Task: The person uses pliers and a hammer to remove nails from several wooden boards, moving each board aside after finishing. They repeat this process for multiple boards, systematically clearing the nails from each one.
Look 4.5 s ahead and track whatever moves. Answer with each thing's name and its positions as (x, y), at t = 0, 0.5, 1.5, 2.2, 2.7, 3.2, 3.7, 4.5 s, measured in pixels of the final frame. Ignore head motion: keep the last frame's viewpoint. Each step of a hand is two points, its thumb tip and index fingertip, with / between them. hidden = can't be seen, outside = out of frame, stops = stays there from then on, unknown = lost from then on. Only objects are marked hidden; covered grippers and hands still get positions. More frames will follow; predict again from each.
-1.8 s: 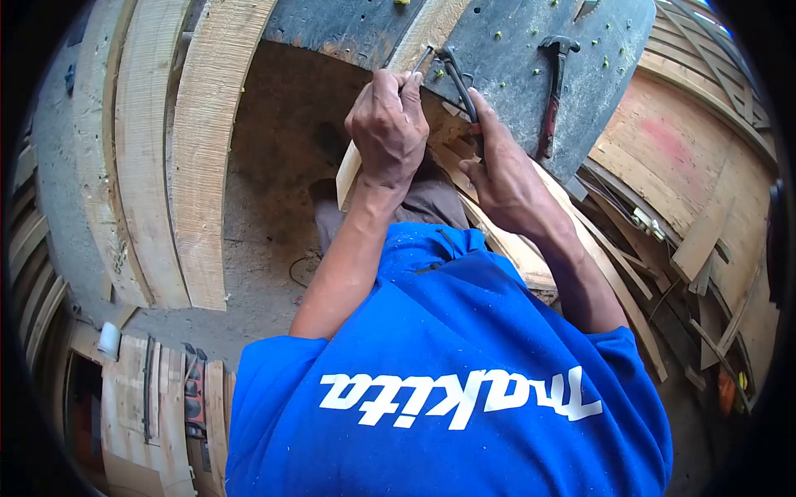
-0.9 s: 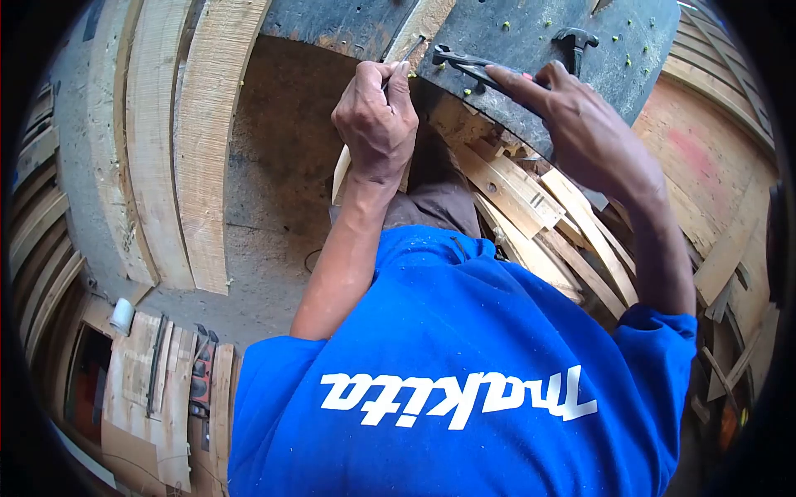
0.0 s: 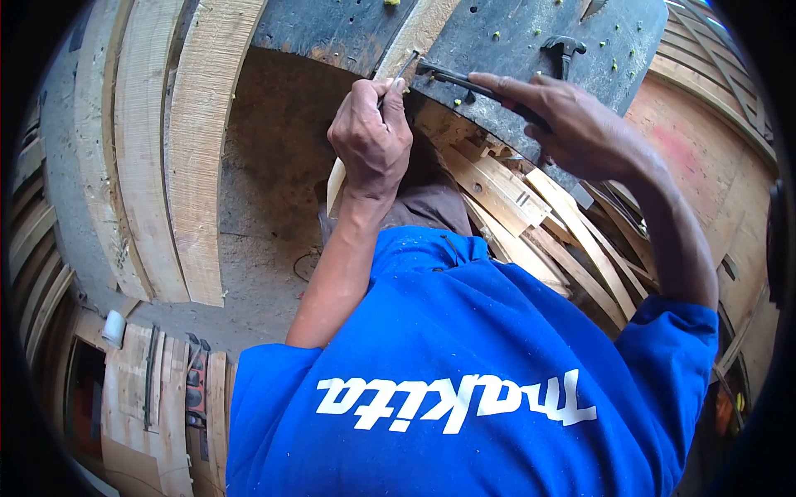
black pincer pliers with red-trimmed handles: (473, 84) (476, 91) (474, 94) (491, 140) (533, 110) (547, 116) (574, 63) (353, 82)
narrow wooden plank studded with nails: (423, 27) (425, 26) (425, 19) (444, 12) (473, 18) (473, 18) (442, 9) (406, 30)
long steel nail: (407, 66) (409, 66) (407, 64) (409, 64) (413, 56) (263, 169) (315, 176) (308, 160)
left hand: (400, 83)/(387, 95) (403, 85)/(391, 94) (399, 83)/(387, 94) (403, 81)/(389, 88) (406, 51)/(385, 58) (294, 182)/(278, 162) (349, 185)/(323, 178) (338, 170)/(313, 162)
right hand: (537, 129)/(475, 77) (550, 131)/(483, 84) (515, 130)/(475, 83) (485, 194)/(490, 143) (541, 149)/(542, 107) (559, 147)/(540, 109) (603, 78)/(549, 71) (423, 80)/(405, 70)

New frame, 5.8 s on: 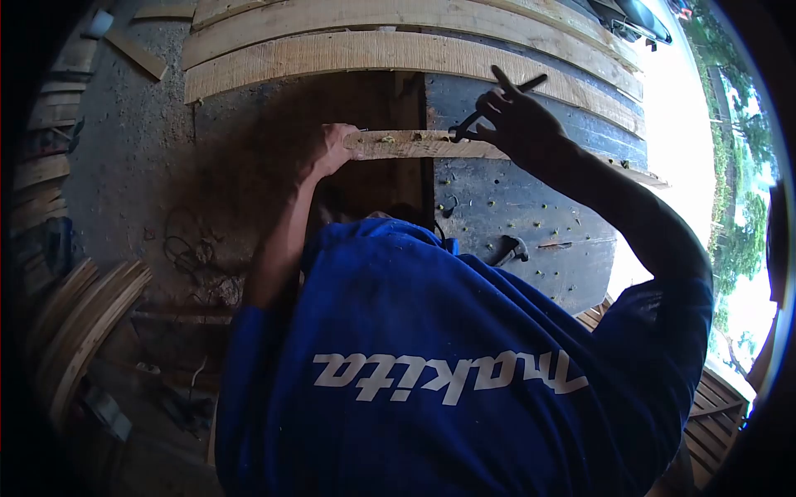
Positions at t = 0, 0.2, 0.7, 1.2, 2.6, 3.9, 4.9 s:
black pincer pliers with red-trimmed handles: (489, 109) (474, 102) (472, 115) (496, 135) (456, 111) (437, 112) (458, 123)
right hand: (501, 130)/(482, 121) (489, 122)/(483, 121) (470, 128)/(474, 108) (516, 139)/(490, 137) (469, 119)/(464, 103) (456, 130)/(453, 121) (468, 130)/(476, 125)

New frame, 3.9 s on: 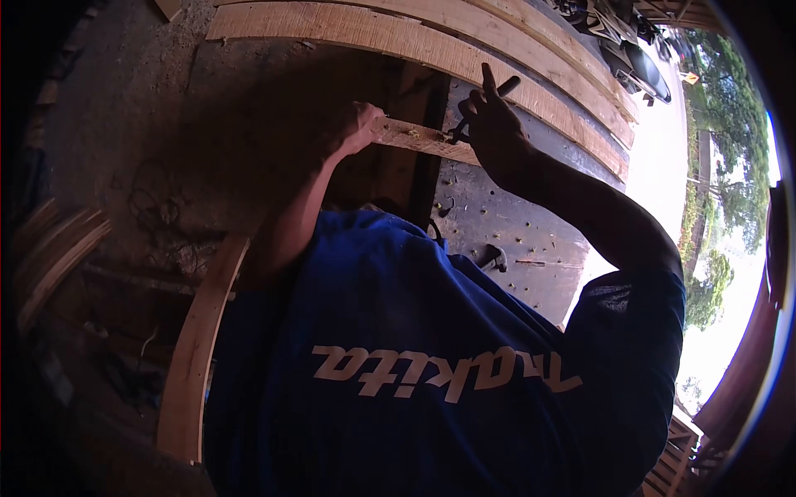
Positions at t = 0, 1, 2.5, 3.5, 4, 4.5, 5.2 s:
black pincer pliers with red-trimmed handles: (475, 114) (487, 130) (493, 139) (487, 139) (463, 111) (436, 91) (471, 91)
narrow wooden plank studded with nails: (470, 152) (476, 153) (475, 155) (474, 156) (460, 147) (447, 144) (467, 151)
left hand: (377, 138)/(378, 122) (378, 142)/(379, 120) (380, 141)/(383, 126) (386, 145)/(385, 121) (383, 130)/(376, 102) (387, 132)/(378, 107) (384, 136)/(381, 113)
right hand: (489, 135)/(486, 127) (495, 139)/(502, 136) (513, 148)/(502, 139) (496, 150)/(488, 137) (479, 133)/(474, 114) (460, 123)/(443, 104) (499, 108)/(477, 98)

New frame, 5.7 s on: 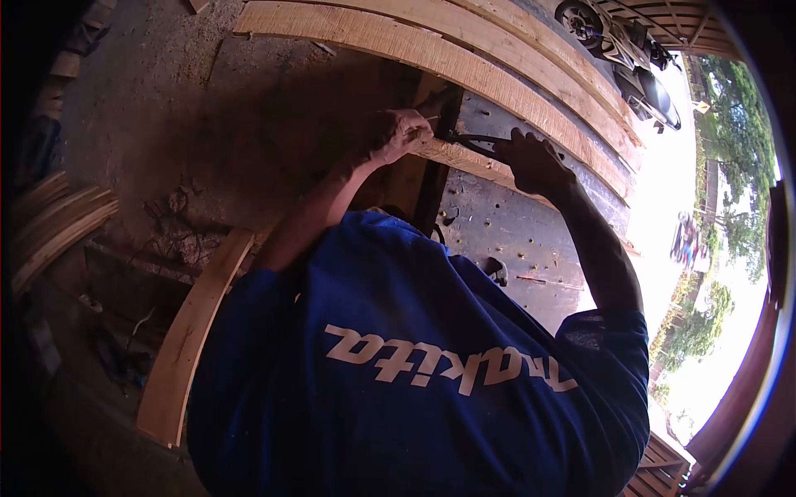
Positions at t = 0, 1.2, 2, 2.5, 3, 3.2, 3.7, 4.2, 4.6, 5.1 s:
black pincer pliers with red-trimmed handles: (490, 145) (446, 114) (460, 136) (511, 151) (452, 124) (448, 125) (467, 145) (473, 149) (512, 134) (522, 212)
narrow wooden plank studded with nails: (483, 165) (471, 165) (473, 164) (481, 165) (466, 162) (465, 162) (472, 166) (474, 164) (476, 165) (503, 176)
long steel nail: (430, 118) (423, 101) (419, 102) (423, 103) (417, 103) (418, 103) (418, 102) (419, 104) (419, 102) (437, 97)
left hand: (423, 134)/(426, 128) (422, 121)/(423, 113) (421, 120)/(417, 116) (422, 118)/(422, 113) (419, 121)/(418, 115) (419, 120)/(418, 113) (420, 121)/(418, 115) (418, 124)/(417, 118) (418, 121)/(419, 111) (425, 116)/(442, 106)
right hand: (515, 164)/(501, 150) (439, 138)/(441, 122) (474, 141)/(482, 139) (532, 163)/(523, 148) (459, 146)/(459, 132) (452, 137)/(453, 124) (485, 151)/(488, 146) (489, 156)/(487, 150) (510, 158)/(502, 147) (508, 224)/(506, 217)

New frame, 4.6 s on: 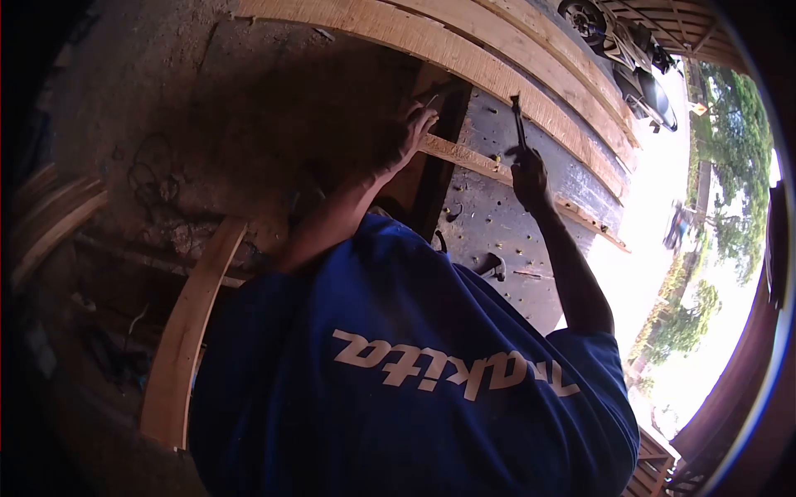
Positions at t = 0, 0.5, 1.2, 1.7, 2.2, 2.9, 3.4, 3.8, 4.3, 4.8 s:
black pincer pliers with red-trimmed handles: (521, 137) (527, 213) (483, 238) (483, 238) (483, 238) (483, 238) (483, 238) (483, 238) (483, 238) (487, 246)
claw hammer with black and red handle: (484, 270) (484, 270) (475, 283) (493, 295) (494, 260) (481, 200) (498, 219) (492, 288) (484, 291) (484, 291)
narrow wooden plank studded with nails: (481, 163) (508, 175) (509, 178) (502, 176) (500, 177) (504, 178) (509, 178) (529, 185) (530, 186) (505, 173)
long steel nail: (432, 101) (452, 99) (460, 122) (465, 128) hidden hidden hidden hidden (411, 83) (406, 119)
left hand: (430, 121)/(432, 111) (439, 117)/(457, 108) (453, 126)/(450, 122) (458, 131)/(455, 127) (462, 160)/(469, 155) (464, 161)/(467, 158) (469, 161)/(467, 161) (498, 167)/(492, 166) (406, 98)/(410, 93) (398, 150)/(402, 125)
right hand: (518, 161)/(511, 150) (513, 226)/(511, 218) (468, 277)/(490, 278) (491, 282)/(493, 285) (495, 261)/(499, 251) (485, 225)/(498, 193) (492, 237)/(505, 219) (495, 287)/(509, 279) (484, 283)/(504, 278) (467, 259)/(484, 251)

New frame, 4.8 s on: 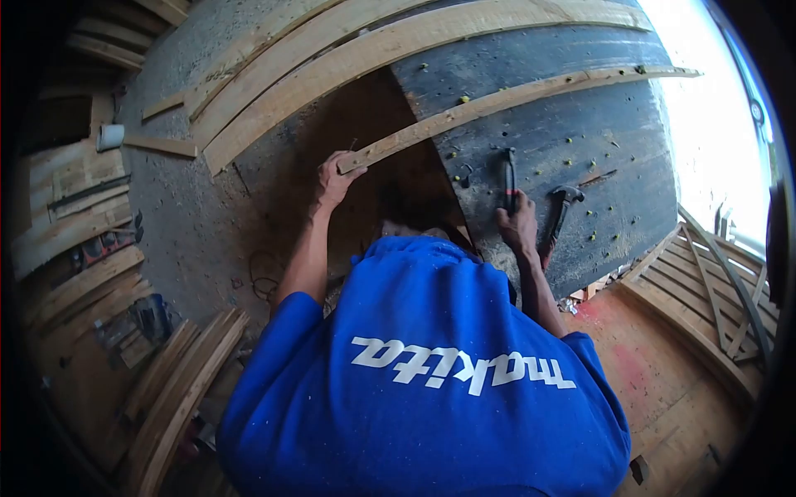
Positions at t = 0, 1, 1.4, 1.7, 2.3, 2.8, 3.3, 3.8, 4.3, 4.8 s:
black pincer pliers with red-trimmed handles: (511, 186) (465, 202) (453, 200) (464, 188) stops
claw hammer with black and red handle: (556, 224) (556, 224) (556, 224) (556, 224) (568, 227) (485, 107) (348, 68) (375, 67) (428, 101) (434, 110)
long steel nail: (352, 145) (354, 114) (361, 111) (365, 116) (368, 117) (366, 119) (370, 125) (374, 119) (370, 111) (373, 110)
left hand: (366, 171)/(355, 152) (361, 134)/(361, 122) (367, 116)/(373, 121) (372, 121)/(379, 127) (371, 121)/(380, 126) (370, 125)/(378, 130) (373, 126)/(377, 130) (375, 126)/(380, 129) (375, 121)/(381, 131) (376, 117)/(381, 134)
right hand: (503, 210)/(519, 190) (477, 234)/(484, 199) (470, 235)/(479, 202) (507, 212)/(531, 195) (555, 218)/(567, 216) (480, 124)/(482, 111) (356, 90)/(341, 43) (377, 90)/(365, 51) (422, 126)/(436, 107) (427, 127)/(438, 115)

